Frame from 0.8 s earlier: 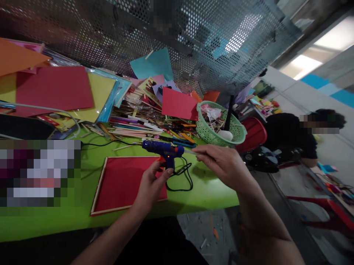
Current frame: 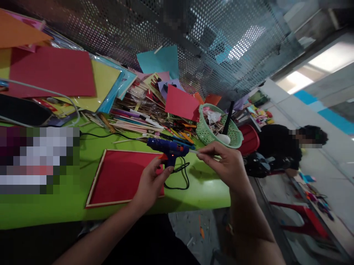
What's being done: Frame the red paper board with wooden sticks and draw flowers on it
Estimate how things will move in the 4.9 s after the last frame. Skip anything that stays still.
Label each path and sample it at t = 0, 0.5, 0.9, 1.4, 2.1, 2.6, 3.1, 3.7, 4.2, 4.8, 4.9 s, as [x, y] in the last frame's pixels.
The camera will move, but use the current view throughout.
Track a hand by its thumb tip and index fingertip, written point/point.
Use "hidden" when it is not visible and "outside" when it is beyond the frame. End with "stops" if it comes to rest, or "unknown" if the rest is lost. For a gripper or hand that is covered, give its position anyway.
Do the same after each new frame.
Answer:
blue hot glue gun: [170, 149] [168, 149] [168, 148] [165, 146] [164, 145] [168, 148] [168, 148] [188, 151] [187, 157] [185, 159] [184, 159]
long translucent glue stick: [195, 152] [197, 151] [196, 151] [196, 150] [205, 151] [213, 155] [213, 156] [228, 179] [235, 159] [230, 160] [229, 160]
left hand: [172, 167]/[172, 163] [172, 166]/[170, 163] [173, 166]/[170, 164] [172, 165]/[169, 163] [170, 164]/[168, 160] [171, 165]/[169, 163] [172, 166]/[170, 164] [179, 189]/[181, 173] [131, 197]/[140, 178] [130, 192]/[140, 175] [130, 192]/[140, 175]
right hand: [199, 154]/[200, 155] [199, 153]/[202, 156] [200, 153]/[203, 156] [202, 152]/[206, 155] [197, 221]/[200, 214] [199, 153]/[196, 149] [197, 152]/[196, 148] [185, 159]/[176, 157] [187, 160]/[183, 166] [183, 163]/[183, 168] [182, 164]/[182, 169]

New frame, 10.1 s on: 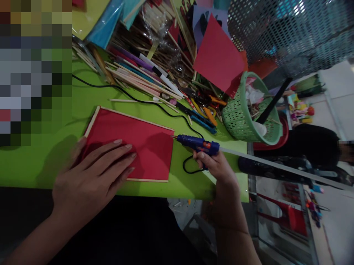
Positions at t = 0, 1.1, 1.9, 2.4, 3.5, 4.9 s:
blue hot glue gun: [200, 146] [201, 149] [199, 151] [200, 153] [204, 156] [194, 144]
long translucent glue stick: [279, 166] [280, 170] [281, 170] [284, 173] [297, 188] [279, 161]
red paper board with wooden stick frame: [133, 145] [133, 145] [133, 145] [133, 145] [129, 145] [117, 135]
left hand: [128, 165]/[139, 153] [128, 166]/[140, 153] [128, 165]/[140, 155] [128, 167]/[141, 153] [134, 177]/[148, 156] [140, 173]/[147, 157]
right hand: [196, 152]/[196, 157] [197, 157]/[198, 162] [194, 159]/[200, 165] [194, 161]/[201, 169] [199, 166]/[198, 166] [188, 149]/[191, 155]

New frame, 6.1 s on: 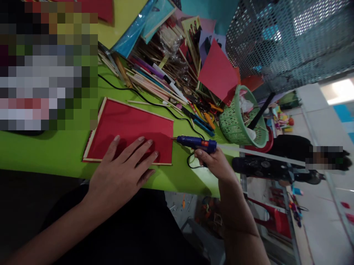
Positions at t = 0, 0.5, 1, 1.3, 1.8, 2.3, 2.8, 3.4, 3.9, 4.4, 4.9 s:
blue hot glue gun: [199, 144] [197, 144] [199, 148] [199, 149] [198, 151] [199, 151] [199, 153] [199, 154] [200, 153] [198, 156] [208, 149]
long translucent glue stick: [268, 157] [266, 154] [271, 160] [271, 160] [270, 161] [270, 161] [270, 163] [271, 165] [272, 166] [271, 167] [279, 163]
left hand: [152, 167]/[158, 154] [152, 166]/[158, 154] [151, 166]/[158, 154] [150, 166]/[158, 154] [150, 167]/[157, 154] [151, 166]/[158, 154] [149, 166]/[157, 153] [150, 166]/[158, 153] [151, 166]/[158, 153] [150, 166]/[158, 153] [150, 167]/[165, 150]
right hand: [193, 150]/[196, 156] [192, 151]/[196, 157] [193, 154]/[197, 161] [193, 155]/[196, 161] [192, 157]/[198, 164] [193, 156]/[195, 160] [193, 160]/[197, 163] [193, 161]/[197, 164] [193, 161]/[198, 164] [192, 163]/[198, 165] [205, 155]/[196, 156]

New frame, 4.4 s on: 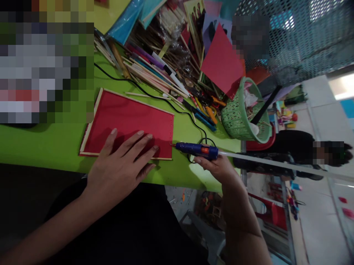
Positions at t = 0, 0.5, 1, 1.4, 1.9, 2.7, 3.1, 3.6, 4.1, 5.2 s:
blue hot glue gun: [199, 151] [210, 143] [215, 144] [212, 145] [205, 144] [213, 149] [219, 148] [206, 147] [202, 149] [198, 148]
long translucent glue stick: [275, 163] [285, 158] [277, 183] [275, 182] [271, 178] [272, 188] [291, 183] [279, 168] [279, 167] [276, 165]
left hand: [149, 161]/[157, 147] [149, 162]/[165, 145] [215, 169]/[211, 163] [213, 167]/[209, 167] [208, 166]/[205, 164] [214, 170]/[209, 168] [191, 196]/[200, 173] [135, 165]/[149, 150] stops
right hand: [193, 158]/[199, 159] [207, 150]/[197, 151] [219, 153]/[201, 144] [251, 168]/[252, 156] [247, 161]/[248, 163] [223, 162]/[222, 150] [213, 157]/[204, 154] [200, 154]/[197, 152] [195, 157]/[195, 158] [193, 156]/[194, 155]

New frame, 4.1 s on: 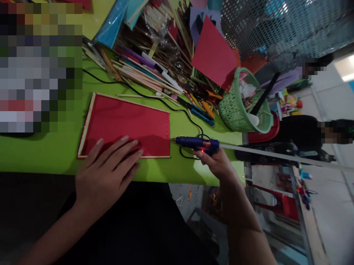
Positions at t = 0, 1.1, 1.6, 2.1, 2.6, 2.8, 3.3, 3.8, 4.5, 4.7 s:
blue hot glue gun: [199, 144] [195, 144] [197, 145] [196, 149] stops
long translucent glue stick: [277, 155] [273, 154] [273, 155] [273, 155] [275, 155] [276, 156] [275, 154] [272, 145] [269, 138] [270, 140]

